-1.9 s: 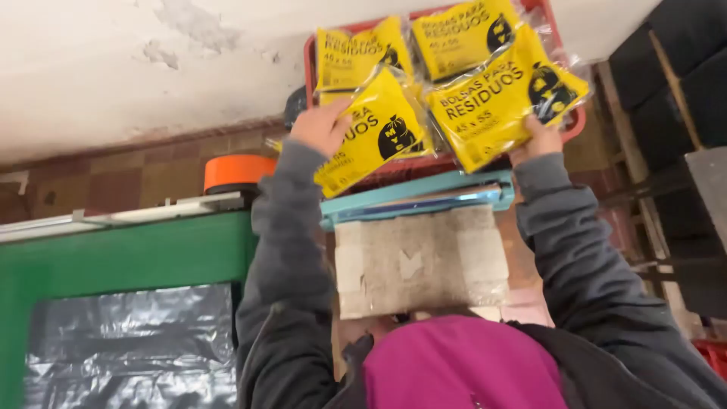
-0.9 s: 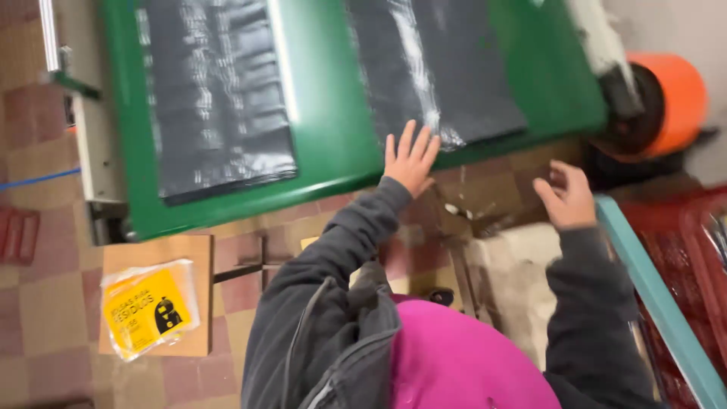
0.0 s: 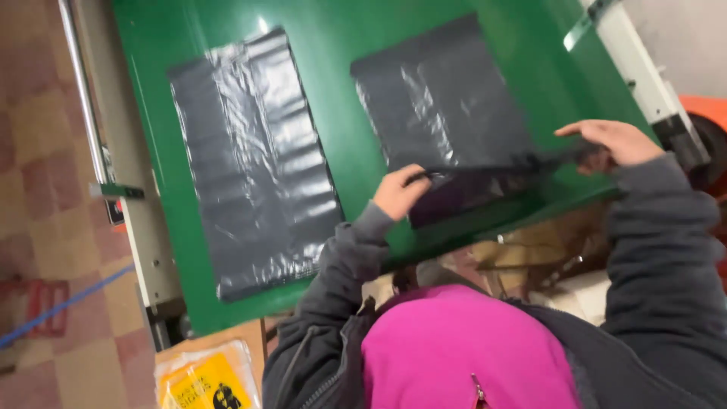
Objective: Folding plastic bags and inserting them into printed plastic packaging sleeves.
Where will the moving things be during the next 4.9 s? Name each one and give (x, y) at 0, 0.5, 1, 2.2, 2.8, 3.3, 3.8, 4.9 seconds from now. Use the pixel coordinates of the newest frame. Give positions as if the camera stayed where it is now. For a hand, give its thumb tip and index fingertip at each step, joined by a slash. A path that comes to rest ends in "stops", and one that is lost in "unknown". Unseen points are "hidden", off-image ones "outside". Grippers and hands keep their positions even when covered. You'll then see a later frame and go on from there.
stack of black plastic bags: (449, 131) (458, 127) (459, 140) (449, 171) (483, 170) (467, 167) stops
stack of black plastic bags: (252, 165) (252, 165) (252, 165) (252, 165) (252, 165) (252, 165) (271, 165) (321, 157)
left hand: (428, 184)/(428, 177) (396, 153)/(395, 147) (390, 151)/(385, 165) (418, 231)/(411, 192) (443, 155)/(436, 161) (360, 222)/(324, 196) (327, 273)/(304, 250) (241, 190)/(241, 198)
right hand: (583, 126)/(562, 134) (468, 39)/(469, 7) (489, 64)/(482, 50) (470, 177)/(477, 148) (515, 190)/(510, 183) (431, 211)/(421, 211) (325, 212)/(344, 226) (301, 82)/(294, 56)

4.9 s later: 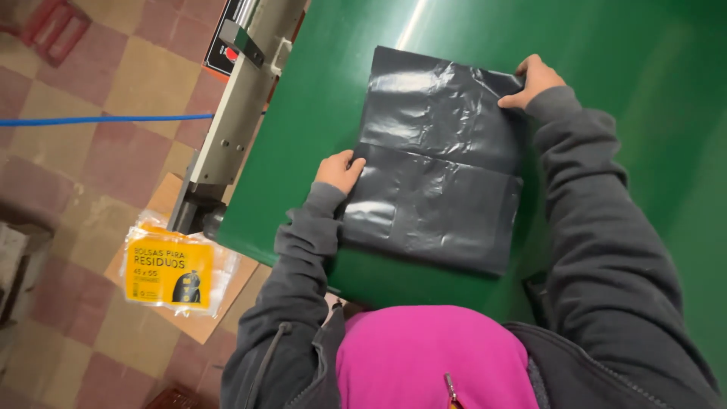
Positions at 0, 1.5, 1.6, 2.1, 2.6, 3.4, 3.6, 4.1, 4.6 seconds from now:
stack of black plastic bags: (437, 161) (436, 223) (438, 236) (463, 239) (509, 257) (483, 254) (462, 269) (479, 332) (419, 302)
yellow printed packaging sleeve: (170, 270) (170, 270) (170, 270) (170, 270) (170, 270) (166, 279) (144, 295) (384, 205) (381, 208)
left hand: (363, 159)/(355, 162) (365, 279)/(364, 277) (384, 307)/(381, 296) (437, 222)/(425, 219) (453, 270)/(450, 253) (199, 279)/(196, 279) (182, 280)/(186, 278) (413, 261)/(410, 244) (424, 273)/(422, 245)
right hand: (502, 98)/(522, 67) (390, 308)/(400, 263) (398, 312)/(402, 280) (496, 285)/(477, 270) (517, 270)/(527, 258) (477, 273)/(484, 265) (468, 284)/(469, 272) (501, 351)/(499, 326) (442, 329)/(445, 298)

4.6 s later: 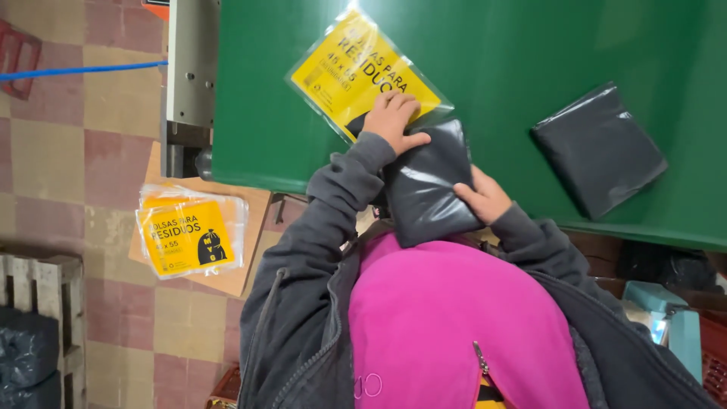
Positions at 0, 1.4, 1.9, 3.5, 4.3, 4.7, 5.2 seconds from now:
stack of black plastic bags: (600, 150) (600, 150) hidden hidden (561, 222) (522, 194) (505, 189)
stack of black plastic bags: (432, 182) (420, 194) (400, 158) hidden hidden hidden hidden
yellow printed packaging sleeve: (363, 77) (386, 113) (360, 153) (348, 97) stops
yellow printed packaging sleeve: (191, 235) (191, 235) (191, 235) (121, 226) (518, 84) (533, 79) (564, 63)
left hand: (426, 136)/(417, 108) (367, 186)/(366, 182) (326, 198)/(317, 197) (141, 226)/(137, 219) (526, 138)/(523, 128) (544, 136)/(542, 120) (539, 148)/(544, 130)
right hand: (458, 186)/(454, 158) (458, 153)/(460, 160) (463, 112)/(468, 133) unknown

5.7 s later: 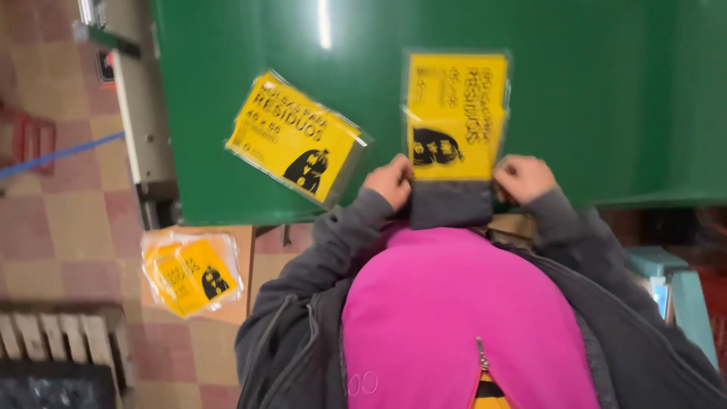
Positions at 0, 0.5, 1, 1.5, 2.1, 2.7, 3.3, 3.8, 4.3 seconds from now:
yellow printed packaging sleeve: (295, 139) (295, 139) hidden hidden hidden hidden hidden (546, 378) (553, 378)
yellow printed packaging sleeve: (456, 116) (357, 104) (266, 165) (266, 149) (355, 289) outside (562, 389) (588, 349) (588, 342)
left hand: (405, 183)/(406, 176) (315, 148)/(307, 126) (286, 205)/(274, 189) (315, 154)/(266, 122) (375, 242)/(331, 205) (557, 403)/(565, 395) (595, 345)/(588, 338) (636, 314)/(626, 304) (646, 301)/(629, 290)
right hand: (496, 174)/(497, 181) (464, 33)/(464, 56) (350, 132)/(355, 131) (350, 135)/(355, 131) (368, 317)/(365, 308) outside outside outside outside

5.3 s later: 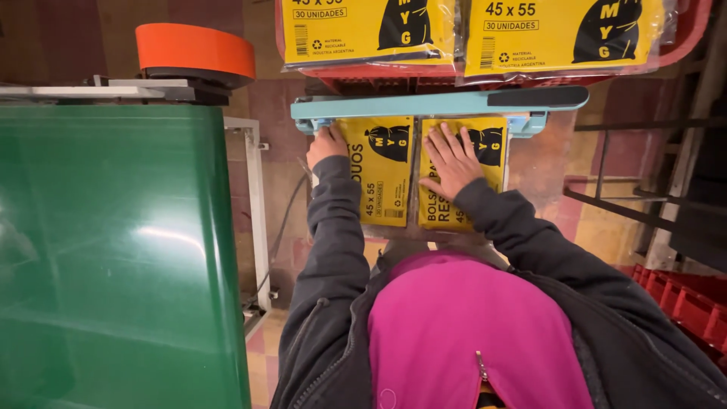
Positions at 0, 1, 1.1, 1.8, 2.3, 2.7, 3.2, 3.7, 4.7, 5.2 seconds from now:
yellow printed packaging sleeve: (462, 174) (468, 170) (468, 170) (468, 170) (468, 170) (468, 170) (468, 170) (468, 170) (463, 171) (506, 189)
teal heat sealer: (432, 107) (416, 106) (416, 107) (409, 112) (406, 109) (404, 105) (403, 104) (406, 110) (435, 114) (435, 114)
left hand: (334, 123)/(331, 134) (453, 195)/(439, 153) (452, 192)/(439, 150) (421, 207)/(392, 169) (399, 246)/(381, 214) (303, 235)/(276, 234) (229, 257)/(173, 276) (301, 226)/(267, 221) (365, 172)/(350, 165) (369, 180)/(368, 168)
right hand: (418, 181)/(427, 137) (455, 109)/(448, 94) (454, 109)/(448, 95) (451, 109)/(451, 97) (451, 105)/(451, 90) (452, 106)/(454, 90) (455, 105)/(457, 88) (450, 104)/(453, 92) (471, 172)/(490, 156) (513, 189)/(518, 177)

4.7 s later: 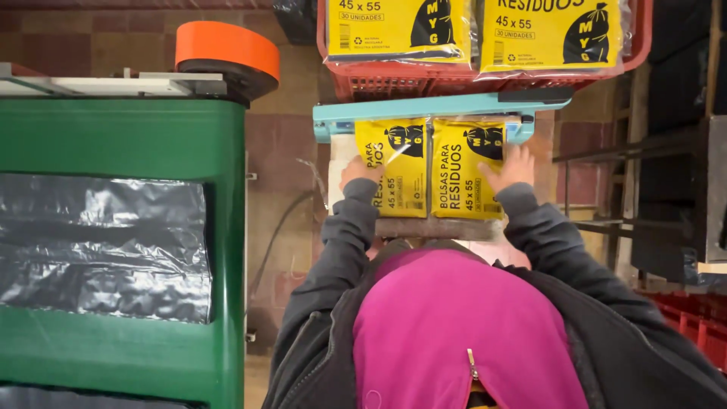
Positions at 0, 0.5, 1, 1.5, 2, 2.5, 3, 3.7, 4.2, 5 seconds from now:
yellow printed packaging sleeve: (468, 170) (508, 184) (594, 89) outside outside hidden hidden hidden hidden hidden
yellow printed packaging sleeve: (392, 168) (395, 177) (417, 74) outside outside hidden hidden hidden hidden hidden
stack of black plastic bags: (91, 399) (91, 399) (91, 399) (91, 399) (91, 399) (91, 399) outside outside outside outside
left hand: (383, 167)/(367, 162) (386, 175)/(384, 166) (380, 102)/(379, 71) outside outside outside outside outside outside outside
right hand: (483, 161)/(499, 145) (520, 176)/(522, 167) (640, 92)/(619, 63) outside (560, 40)/(532, 64) (245, 360)/(240, 356) outside/(192, 393) (88, 350)/(122, 340) (41, 374)/(15, 364) (147, 407)/outside

